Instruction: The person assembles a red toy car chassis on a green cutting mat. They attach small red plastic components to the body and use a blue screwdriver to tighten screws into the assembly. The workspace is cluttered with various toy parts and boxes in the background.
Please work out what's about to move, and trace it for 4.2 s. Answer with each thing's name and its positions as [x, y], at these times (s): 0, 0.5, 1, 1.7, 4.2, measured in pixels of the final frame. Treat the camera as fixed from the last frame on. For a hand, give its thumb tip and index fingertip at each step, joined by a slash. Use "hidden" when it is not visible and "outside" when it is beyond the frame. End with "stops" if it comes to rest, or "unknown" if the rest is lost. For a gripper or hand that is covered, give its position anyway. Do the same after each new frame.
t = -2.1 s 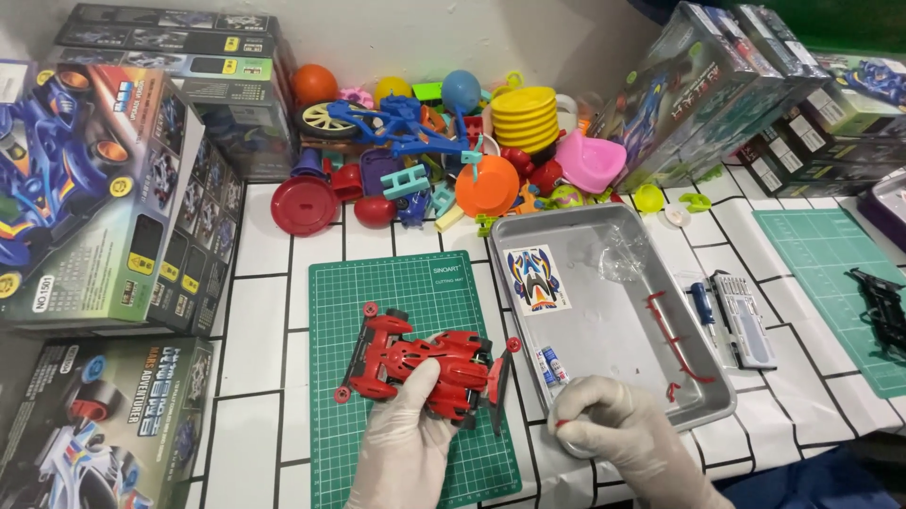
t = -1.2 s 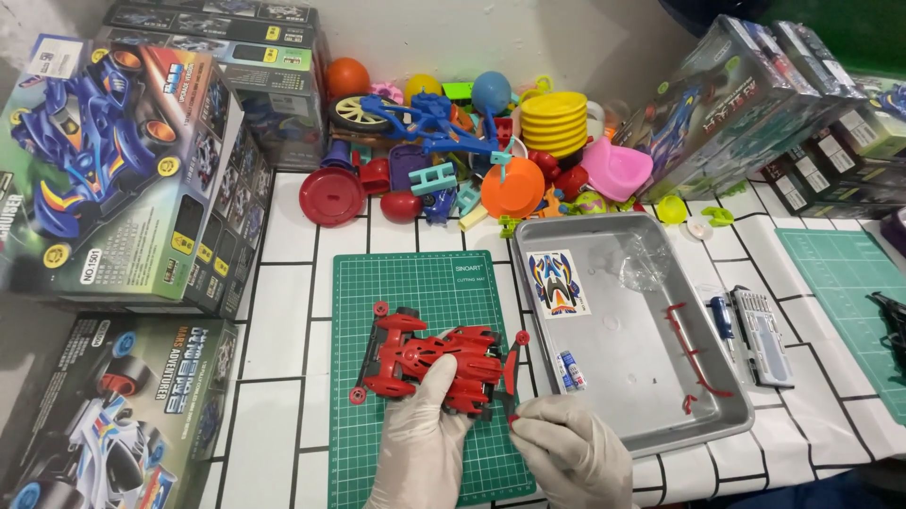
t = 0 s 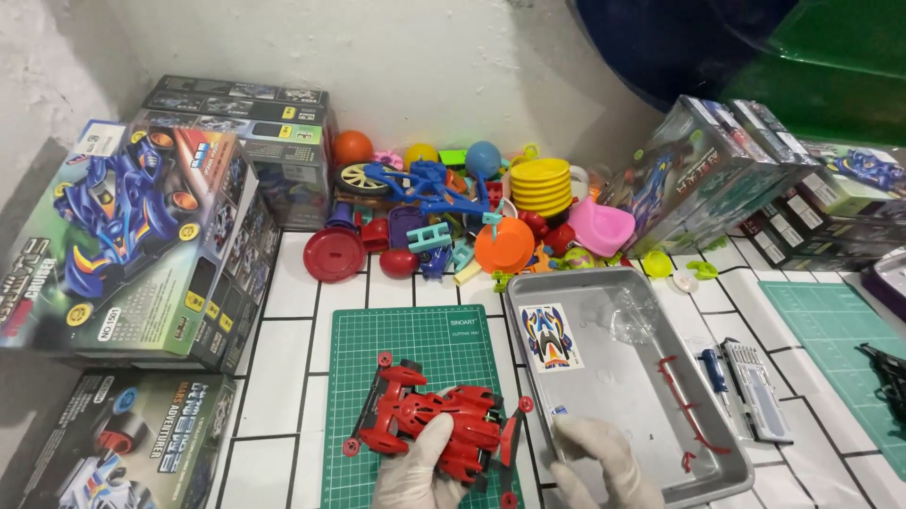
red toy car chassis: [436, 427] [453, 443] [450, 439] [448, 426] [515, 504]
left hand: [445, 418]/[442, 402] [479, 453]/[477, 413] [473, 442]/[450, 397] [465, 428]/[459, 393] unknown
right hand: [555, 467]/[565, 420] [548, 439]/[534, 433] [538, 435]/[529, 448] [551, 418]/[515, 420] [564, 451]/[559, 448]

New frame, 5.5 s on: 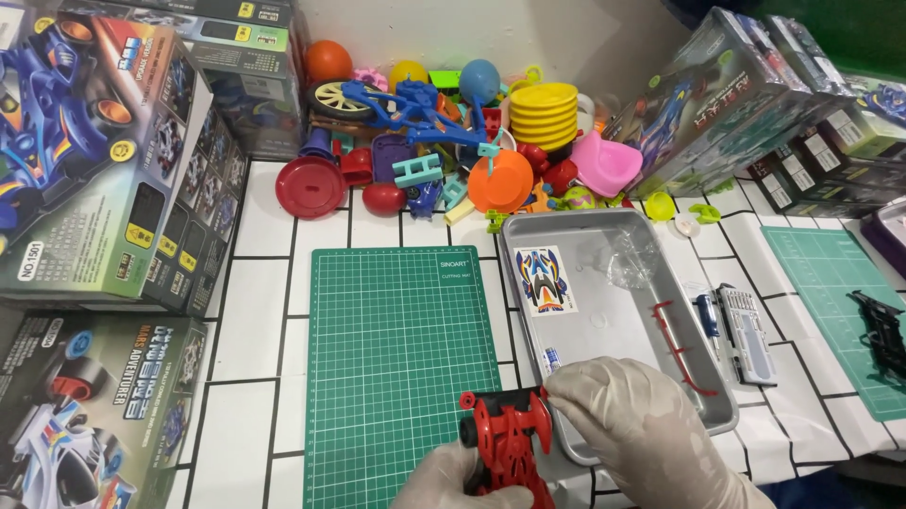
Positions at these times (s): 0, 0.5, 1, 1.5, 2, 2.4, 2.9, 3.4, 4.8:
red toy car chassis: [511, 452] [507, 451] [506, 453] [505, 450] [504, 450] [497, 443] [478, 416] hidden [457, 404]
left hand: [533, 493]/[543, 475] [530, 492]/[546, 470] [527, 493]/[542, 476] [529, 494]/[544, 469] [525, 492]/[541, 458] [513, 480]/[524, 461] [496, 452]/[508, 432] unknown
right hand: [579, 409]/[551, 389] [561, 401]/[556, 379] [585, 390]/[552, 375] [573, 404]/[555, 376] [588, 391]/[569, 388] [542, 384]/[552, 384] [519, 362]/[517, 369] [531, 337]/[531, 350] [482, 378]/[484, 382]

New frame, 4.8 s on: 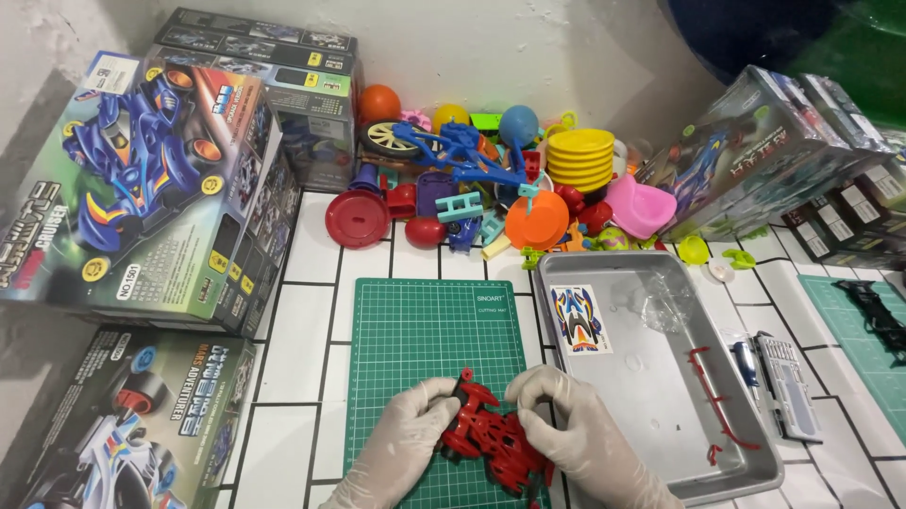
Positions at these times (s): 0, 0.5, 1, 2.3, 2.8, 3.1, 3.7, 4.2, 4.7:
red toy car chassis: [495, 438] [479, 436] [473, 439] [499, 449] stops
left hand: [457, 397]/[477, 390] [466, 404]/[473, 412] [460, 402]/[469, 419] [472, 401]/[478, 393] [471, 405]/[482, 398] [472, 403]/[483, 402] [472, 411]/[483, 402] [472, 408]/[484, 401] [469, 403]/[479, 405]
right hand: [522, 414]/[525, 418] [478, 403]/[483, 403] [470, 405]/[465, 399] [476, 391]/[477, 400] [476, 391]/[475, 394] [478, 393]/[478, 392] [496, 384]/[507, 393] [477, 389]/[497, 399] [475, 394]/[476, 392]

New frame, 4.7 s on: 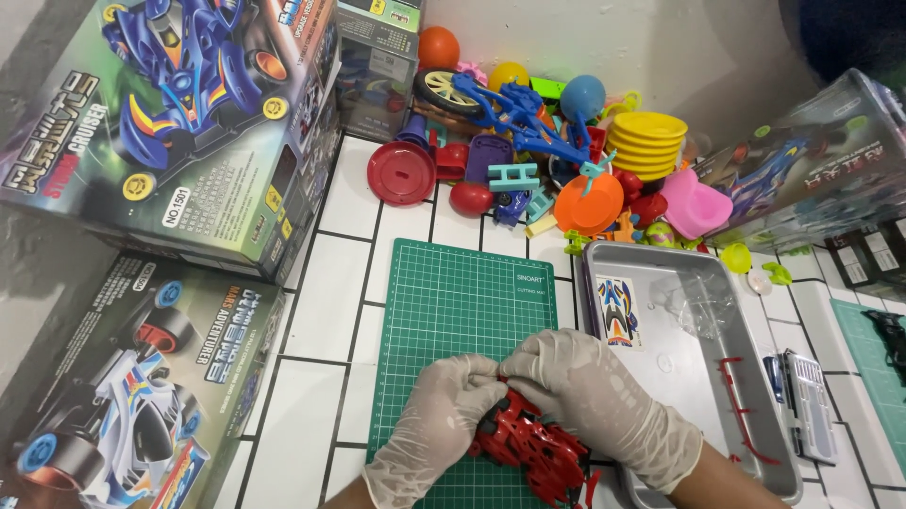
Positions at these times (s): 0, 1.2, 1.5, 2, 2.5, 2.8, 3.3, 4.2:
blue screwdriver: [773, 378] [773, 378] [773, 378] [773, 378] [773, 378] [773, 378] [773, 378] [701, 388]
left hand: [503, 386]/[511, 389] [504, 388]/[511, 396] [503, 389]/[510, 396] [503, 390]/[511, 386] [502, 383]/[507, 368] [499, 387]/[502, 360] [500, 384]/[497, 353] [509, 381]/[517, 366]
right hand: [508, 377]/[507, 375] [511, 376]/[527, 388] [517, 379]/[527, 385] [515, 377]/[523, 379] [670, 398]/[663, 389] [671, 470]/[662, 459] [829, 409]/[821, 391] [710, 404]/[738, 381]

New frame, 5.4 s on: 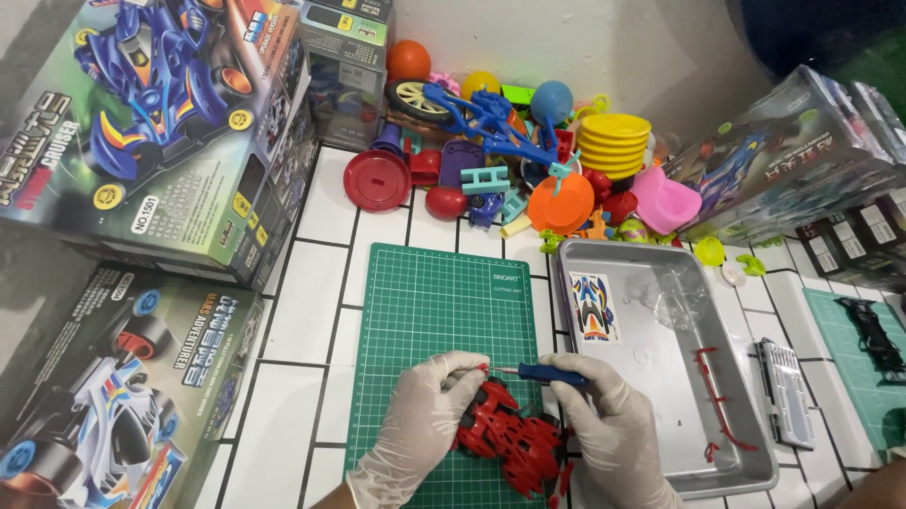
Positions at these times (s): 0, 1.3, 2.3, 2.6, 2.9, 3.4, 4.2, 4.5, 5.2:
red toy car chassis: [512, 436] [514, 438] [510, 435] [510, 437] [510, 436] [515, 437] [513, 445] [516, 457] [485, 485]
blue screwdriver: [544, 373] [521, 366] [528, 363] [522, 365] [521, 370] [516, 371] [508, 372] [509, 364] [509, 364]
left hand: [482, 372]/[494, 364] [478, 371]/[491, 369] [477, 369]/[489, 364] [477, 370]/[489, 369] [479, 372]/[490, 368] [481, 377]/[492, 366] [474, 390]/[487, 382] [472, 400]/[485, 396] [440, 427]/[450, 411]
right hand: [555, 387]/[547, 363] [527, 377]/[516, 355] [525, 372]/[517, 354] [511, 369]/[508, 353] [484, 376]/[492, 389] [487, 374]/[496, 386] [509, 383]/[488, 375] [510, 410]/[489, 388] [472, 414]/[473, 398]

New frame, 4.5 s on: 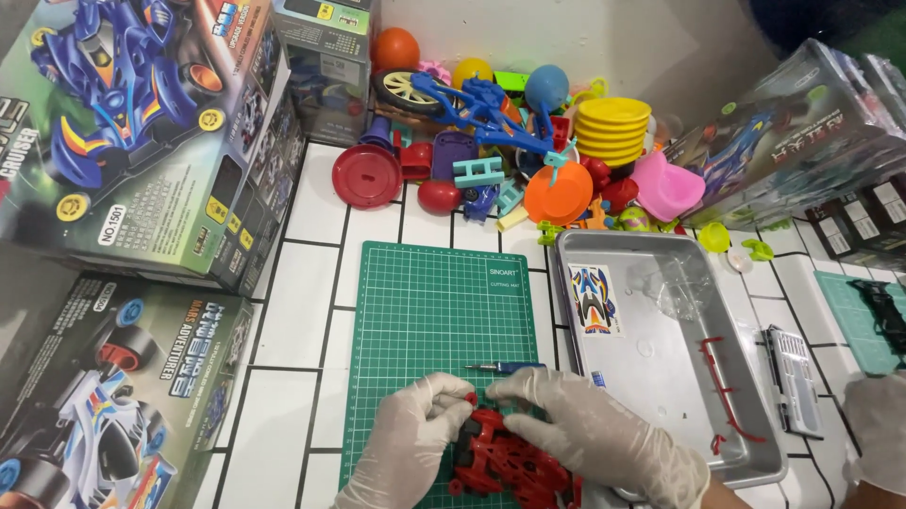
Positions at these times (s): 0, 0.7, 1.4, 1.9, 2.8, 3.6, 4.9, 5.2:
red toy car chassis: [515, 462] [485, 490] [483, 464] [505, 480] [496, 486] [487, 479] stops
left hand: [469, 405]/[482, 400] [437, 432]/[448, 415] [457, 401]/[467, 397] [470, 406]/[481, 399] [457, 411]/[468, 410] [459, 399]/[472, 396] [454, 402]/[469, 397] [453, 405]/[469, 393]
right hand: [509, 414]/[487, 391] [470, 417]/[471, 401] [492, 402]/[474, 397] [476, 403]/[480, 411] [495, 414]/[480, 394] [497, 410]/[492, 412] [497, 403]/[493, 400] [500, 403]/[501, 408]

